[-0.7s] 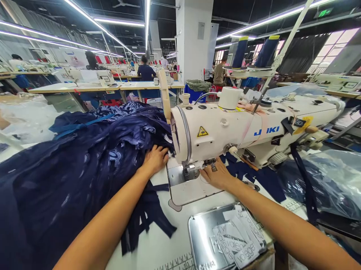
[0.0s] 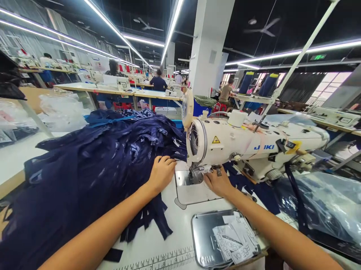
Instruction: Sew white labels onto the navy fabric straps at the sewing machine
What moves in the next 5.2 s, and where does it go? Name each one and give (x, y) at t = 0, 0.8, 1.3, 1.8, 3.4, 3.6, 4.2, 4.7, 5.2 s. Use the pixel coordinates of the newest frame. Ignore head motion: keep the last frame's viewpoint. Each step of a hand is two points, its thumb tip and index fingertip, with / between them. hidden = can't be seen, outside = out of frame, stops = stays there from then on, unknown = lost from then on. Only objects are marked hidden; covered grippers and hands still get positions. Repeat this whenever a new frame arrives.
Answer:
left hand: (174, 167)/(179, 167) (187, 167)/(190, 177) (186, 133)/(186, 133) (140, 132)/(143, 132) (192, 88)/(194, 92) unknown
right hand: (205, 176)/(205, 175) (203, 176)/(204, 178) (204, 176)/(204, 177) (204, 176)/(205, 177) (206, 175)/(204, 176) (206, 174)/(204, 176) (206, 176)/(206, 175) (203, 179)/(200, 183) (209, 186)/(207, 187)

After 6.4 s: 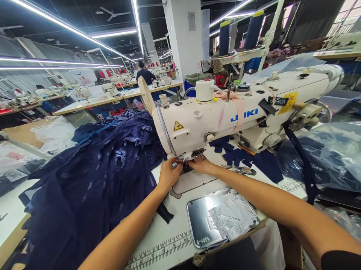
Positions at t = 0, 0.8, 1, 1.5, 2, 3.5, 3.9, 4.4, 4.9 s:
metal thread snips: (243, 170) (243, 170) (243, 170) (243, 170) (229, 166) (208, 172) (205, 173) (219, 171) (234, 168)
left hand: (180, 163)/(183, 163) (182, 162)/(183, 159) (184, 168)/(185, 166) (199, 190)/(202, 189) (194, 176)/(195, 179) (189, 175)/(191, 177) (189, 176)/(191, 178) (180, 167)/(182, 166) (182, 166)/(184, 166)
right hand: (187, 160)/(185, 164) (185, 160)/(184, 161) (192, 164)/(191, 166) (192, 171)/(193, 173) (231, 161)/(232, 163) (208, 177)/(211, 174) (206, 174)/(209, 174) (209, 165)/(206, 163) (191, 161)/(186, 164)

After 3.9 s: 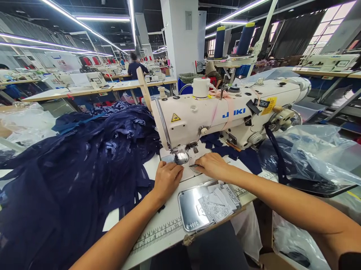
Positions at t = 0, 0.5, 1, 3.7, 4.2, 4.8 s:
metal thread snips: (196, 167) (209, 164) (224, 161) stops
left hand: (182, 169)/(183, 171) (172, 161)/(174, 160) stops
right hand: (197, 167)/(200, 168) (200, 159)/(197, 158) (183, 156)/(178, 159) unknown

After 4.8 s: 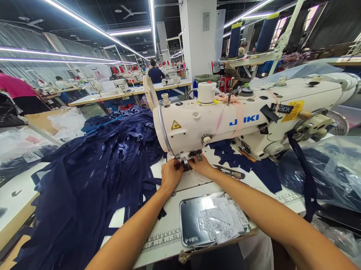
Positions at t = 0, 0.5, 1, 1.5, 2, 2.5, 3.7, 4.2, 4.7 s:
metal thread snips: (231, 173) (231, 173) (231, 173) (231, 173) (231, 173) hidden hidden hidden (217, 169)
left hand: (180, 166)/(182, 167) (180, 165)/(182, 167) (180, 165)/(182, 167) (181, 165)/(182, 166) (184, 169)/(187, 169) (172, 159)/(176, 159) (168, 160)/(172, 156) (178, 151)/(184, 147) unknown
right hand: (187, 160)/(188, 162) (187, 160)/(187, 163) (188, 161)/(187, 163) (186, 163)/(186, 168) (193, 169)/(189, 171) (192, 160)/(194, 164) (194, 160)/(197, 163) (200, 157)/(200, 159) (227, 171)/(227, 173)

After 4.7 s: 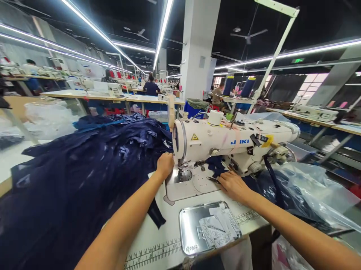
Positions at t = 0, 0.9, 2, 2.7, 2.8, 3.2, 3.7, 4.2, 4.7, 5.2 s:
metal thread snips: (214, 180) (170, 177) (223, 180) stops
navy fabric strap: hidden (161, 164) (191, 197) (177, 183) (179, 181) (184, 183) (170, 203) (173, 199) (173, 199) (177, 192)
small white label: hidden hidden hidden hidden hidden hidden hidden (160, 155) (174, 192) (178, 190)
right hand: (221, 183)/(221, 185) (176, 182)/(175, 180) (201, 187)/(195, 182) (193, 188)/(191, 189) (195, 184)/(192, 185) (193, 186)/(192, 189) (174, 200)/(176, 205) (175, 196)/(176, 201) (175, 190)/(175, 190) (199, 185)/(198, 184)

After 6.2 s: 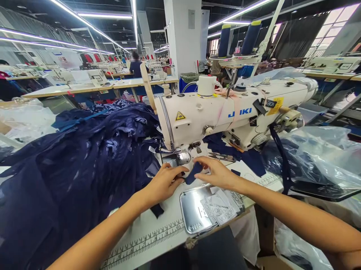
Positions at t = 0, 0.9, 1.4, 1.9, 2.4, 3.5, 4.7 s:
navy fabric strap: (193, 173) (187, 167) (178, 168) (180, 168) (178, 169) (178, 166) (178, 164)
small white label: (183, 175) (176, 170) hidden hidden hidden hidden hidden
left hand: (181, 180)/(189, 174) (172, 179)/(176, 177) (170, 177)/(174, 175) (178, 184)/(182, 183) (179, 187)/(182, 183) (177, 184)/(181, 184) (174, 183)/(182, 180)
right hand: (197, 176)/(193, 164) (201, 162)/(196, 164) (186, 171)/(185, 172) (185, 171)/(186, 172) (186, 169)/(185, 169) (189, 169)/(184, 169) (186, 169)/(185, 171)

